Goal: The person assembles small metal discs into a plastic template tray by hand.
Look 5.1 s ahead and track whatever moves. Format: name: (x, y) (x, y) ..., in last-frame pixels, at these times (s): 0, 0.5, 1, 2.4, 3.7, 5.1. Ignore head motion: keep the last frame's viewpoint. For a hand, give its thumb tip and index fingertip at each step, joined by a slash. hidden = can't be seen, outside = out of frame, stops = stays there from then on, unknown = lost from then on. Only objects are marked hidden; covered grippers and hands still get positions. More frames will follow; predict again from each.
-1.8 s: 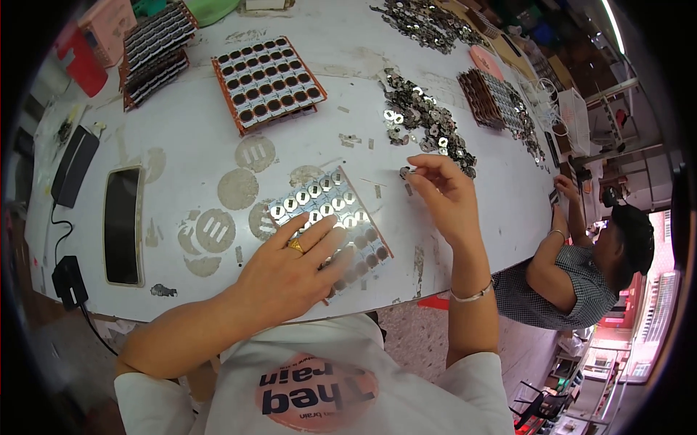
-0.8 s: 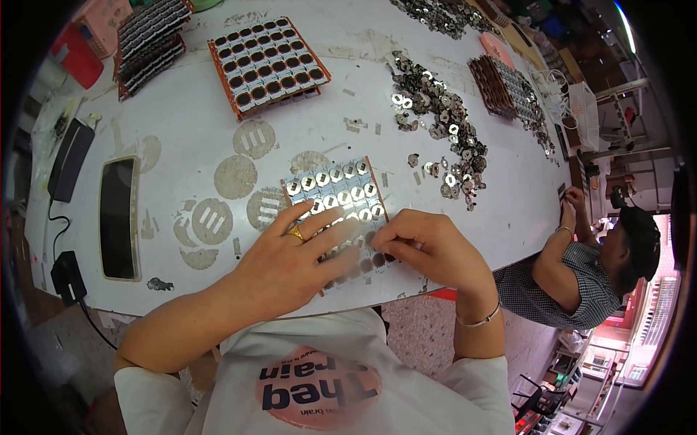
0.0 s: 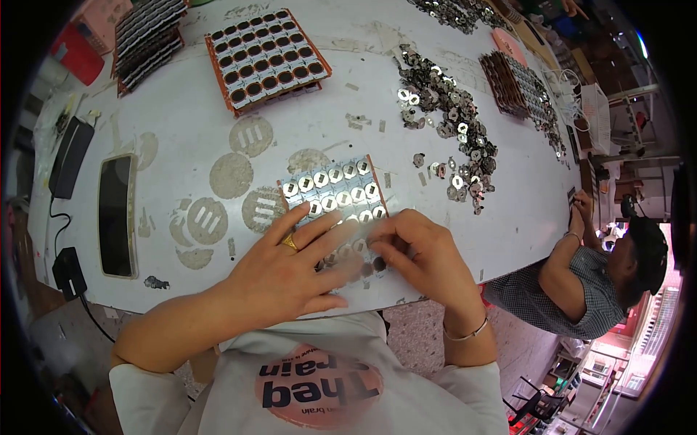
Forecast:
small silver metal disc: hidden hidden hidden (412, 196) (423, 203) (394, 257)
left hand: (332, 300)/(351, 267) (340, 302)/(352, 267) (326, 296)/(352, 273) (326, 287)/(351, 264) (325, 288)/(351, 265) (375, 265)/(369, 251)
right hand: (378, 245)/(378, 233) (377, 251)/(380, 238) (431, 187)/(427, 153) (419, 199)/(417, 194) (426, 208)/(418, 197) (411, 247)/(413, 238)

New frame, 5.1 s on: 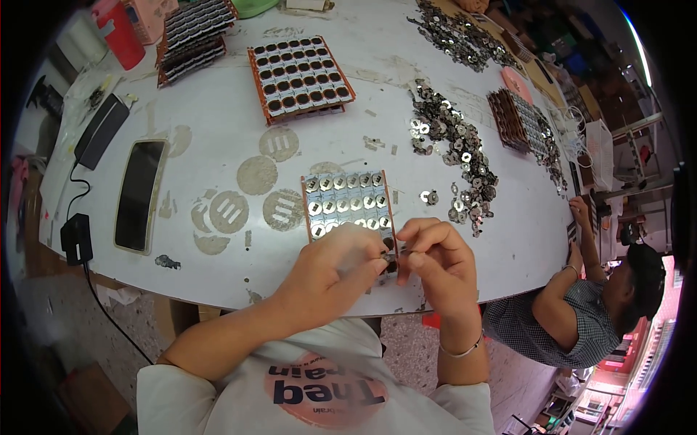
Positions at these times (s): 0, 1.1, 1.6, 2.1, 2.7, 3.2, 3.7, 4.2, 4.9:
orange-edged template tray with silver discs: (348, 229) (344, 229) (346, 228) (346, 234) (360, 223) (363, 225) (362, 225) (359, 226) (359, 220)
small silver metal disc: (396, 254) (387, 240) (388, 241) (376, 240) stops
small silver metal disc: hidden hidden hidden (379, 262) (362, 269) (339, 281) (344, 274) (348, 274) hidden
left hand: (378, 268)/(374, 256) (358, 295)/(358, 287) (352, 285)/(355, 282) (333, 302)/(337, 260) (336, 293)/(335, 243) (333, 291)/(336, 247) (333, 291)/(337, 247) (330, 291)/(337, 250) (327, 289)/(336, 267)
right hand: (411, 254)/(414, 246) (389, 251)/(395, 240) (393, 251)/(394, 232) (375, 272)/(372, 251) (371, 272)/(362, 250) (359, 281)/(342, 276) (348, 284)/(343, 269) (371, 276)/(362, 260) (443, 216)/(443, 198)

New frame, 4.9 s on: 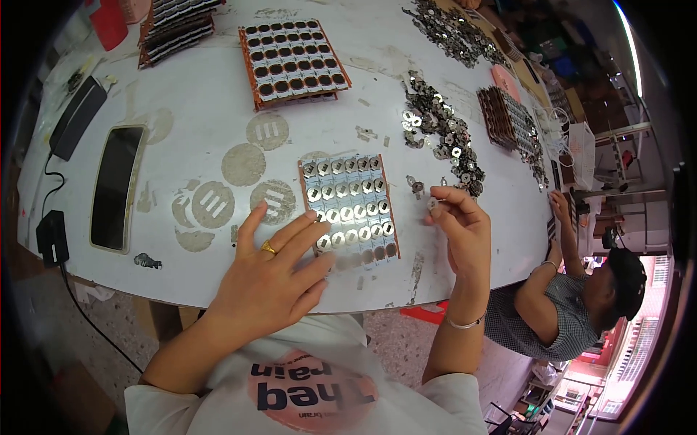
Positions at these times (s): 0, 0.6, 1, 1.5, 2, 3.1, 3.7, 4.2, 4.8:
small silver metal disc: (433, 204) (362, 259) (341, 261) (343, 261) hidden hidden hidden hidden hidden
small silver metal disc: hidden hidden hidden hidden hidden (377, 258) (351, 258) stops
right hand: (433, 211)/(433, 192) (369, 259)/(367, 250) (358, 268)/(345, 257) (352, 263)/(347, 250) (379, 247)/(377, 228) (382, 256)/(376, 243) (362, 267)/(347, 243) (359, 267)/(358, 249) (355, 273)/(359, 261)

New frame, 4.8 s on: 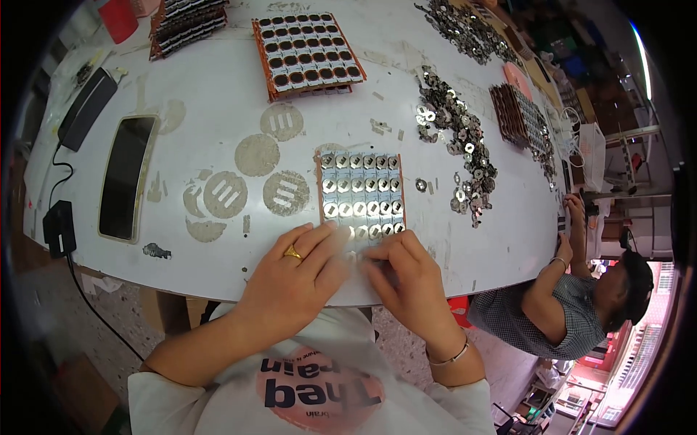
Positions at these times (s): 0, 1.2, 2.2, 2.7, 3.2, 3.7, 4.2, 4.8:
orange-edged template tray with silver discs: (363, 210) (353, 207) (348, 207) (350, 208) (339, 208) stops
small silver metal disc: (421, 185) (370, 252) hidden hidden hidden hidden hidden hidden
small silver metal disc: hidden hidden hidden hidden (439, 175) (380, 249) (371, 252) (372, 252)
left hand: (334, 276)/(332, 265) (332, 280)/(350, 256) (330, 275)/(354, 256) (347, 288)/(353, 262) (336, 278)/(351, 258) (328, 277)/(353, 260) (330, 276)/(353, 259) (329, 277)/(362, 258)
right hand: (366, 266)/(370, 254) (380, 252)/(377, 247) (429, 229)/(429, 213) (457, 188)/(452, 167) (445, 185)/(442, 168) (388, 250)/(383, 235) (374, 258)/(375, 245) (441, 208)/(441, 191)

